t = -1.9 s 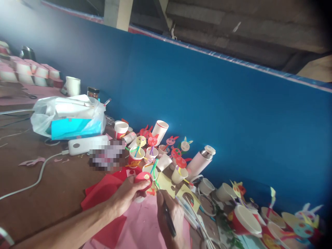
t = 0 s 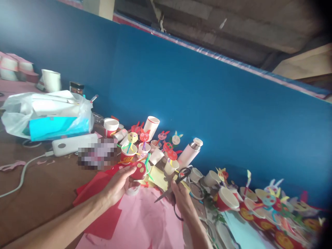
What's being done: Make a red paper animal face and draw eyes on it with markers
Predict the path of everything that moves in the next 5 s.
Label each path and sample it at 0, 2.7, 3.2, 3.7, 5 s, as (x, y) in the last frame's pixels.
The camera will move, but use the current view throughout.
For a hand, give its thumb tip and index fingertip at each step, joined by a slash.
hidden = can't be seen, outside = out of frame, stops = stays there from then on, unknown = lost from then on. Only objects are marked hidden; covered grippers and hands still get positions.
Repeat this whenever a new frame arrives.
red paper animal face with yellow eyes: hidden (156, 185) (153, 194) (150, 198) (133, 228)
black-handled scissors: (173, 189) (180, 205) (183, 213) stops
right hand: (171, 178)/(169, 199) (186, 209)/(184, 215) (157, 190)/(156, 201) (156, 193)/(156, 204) (167, 208)/(161, 214)

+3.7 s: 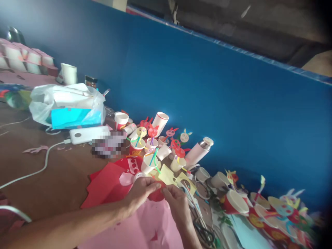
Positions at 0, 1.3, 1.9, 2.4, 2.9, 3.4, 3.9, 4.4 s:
red paper animal face with yellow eyes: (157, 192) (139, 217) (143, 207) stops
right hand: (163, 188)/(162, 198) (173, 203)/(166, 208) (170, 205)/(158, 202) (169, 206)/(162, 206) (152, 207)/(145, 202) (156, 207)/(148, 201) (155, 206)/(147, 204) (152, 206)/(145, 203)

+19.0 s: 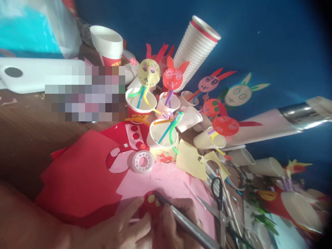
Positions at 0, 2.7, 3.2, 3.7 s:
left hand: outside (147, 231)/(153, 233) (146, 248)/(149, 246) unknown

